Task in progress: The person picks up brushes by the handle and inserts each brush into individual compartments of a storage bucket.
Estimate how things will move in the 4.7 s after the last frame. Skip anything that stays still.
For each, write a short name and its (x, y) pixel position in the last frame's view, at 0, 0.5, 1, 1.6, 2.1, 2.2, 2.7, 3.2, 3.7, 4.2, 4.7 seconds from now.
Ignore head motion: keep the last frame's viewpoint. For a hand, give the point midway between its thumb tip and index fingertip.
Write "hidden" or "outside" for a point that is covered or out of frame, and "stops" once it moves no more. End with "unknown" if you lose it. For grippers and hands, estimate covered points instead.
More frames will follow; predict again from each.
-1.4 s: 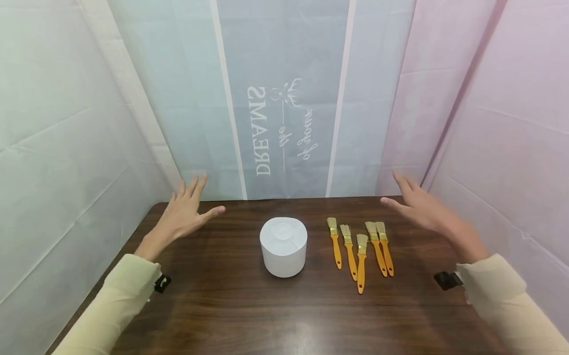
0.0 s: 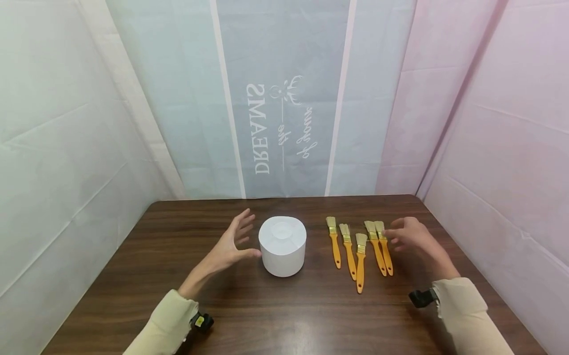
paintbrush with orange handle: (384, 248) (384, 248) (384, 248) (386, 247) (387, 247) (387, 247) (388, 244) (384, 238) (378, 230) (374, 226) (368, 224)
left hand: (258, 230) (270, 236) (276, 237) (278, 237) stops
right hand: (396, 231) (393, 238) (393, 239) (393, 238) (393, 240) (392, 239) (394, 237) (390, 230) (383, 221) (378, 215) (373, 214)

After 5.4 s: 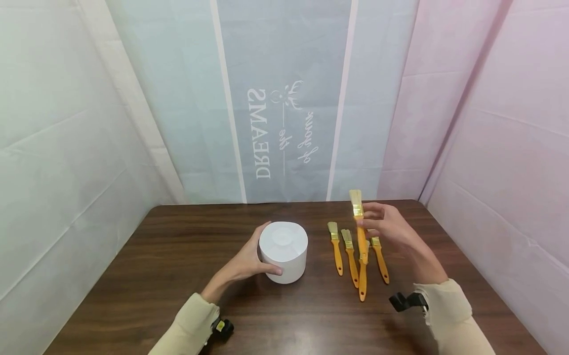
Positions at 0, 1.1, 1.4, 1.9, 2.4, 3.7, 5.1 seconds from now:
paintbrush with orange handle: (360, 227) (349, 221) (347, 220) (340, 218) (333, 217) (319, 211) (308, 214)
right hand: (363, 215) (352, 209) (352, 209) (345, 207) (338, 204) (328, 201) (315, 209)

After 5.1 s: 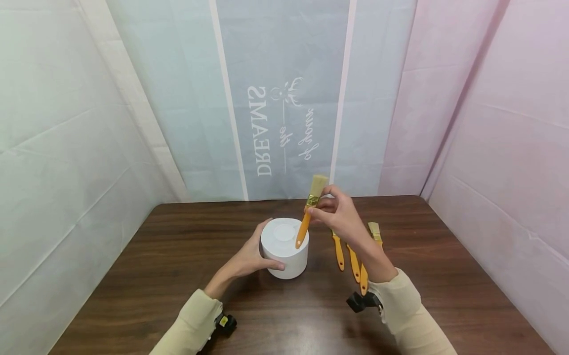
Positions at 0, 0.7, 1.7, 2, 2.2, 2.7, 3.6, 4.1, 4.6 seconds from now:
paintbrush with orange handle: (309, 211) (306, 214) (302, 217) (303, 217) (303, 218) (301, 220) (300, 224) stops
right hand: (315, 206) (311, 209) (307, 213) (307, 211) (307, 211) (304, 212) (302, 216) (301, 217) (301, 220)

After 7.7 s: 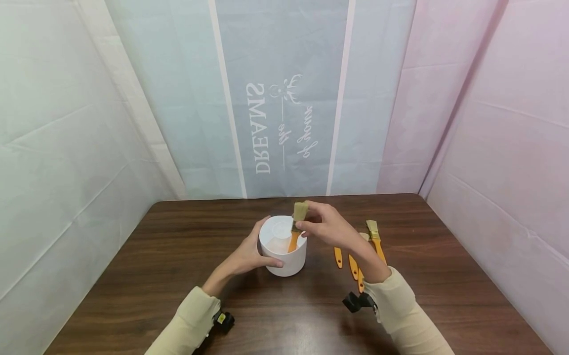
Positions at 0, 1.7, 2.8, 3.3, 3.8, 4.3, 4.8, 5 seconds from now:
right hand: (299, 223) (298, 227) (299, 232) (299, 235) (299, 237) stops

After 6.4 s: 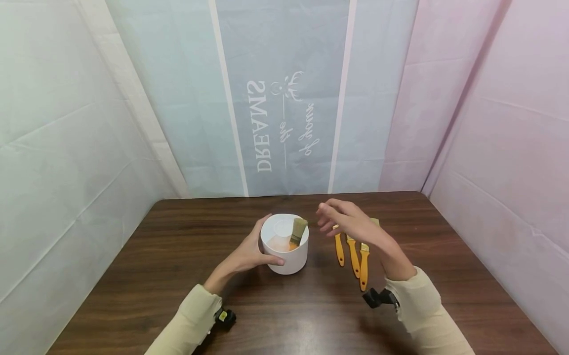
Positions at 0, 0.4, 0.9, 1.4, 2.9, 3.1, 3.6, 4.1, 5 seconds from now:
paintbrush with orange handle: (376, 223) (376, 223) (376, 223) (376, 223) (376, 223) (376, 247) (379, 247) (380, 246) (374, 236)
left hand: (281, 237) (280, 237) (278, 238) (277, 238) (267, 237) stops
right hand: (323, 213) (349, 210) (367, 213) (375, 214) (385, 233) (385, 233) (385, 235) (384, 234) (378, 217)

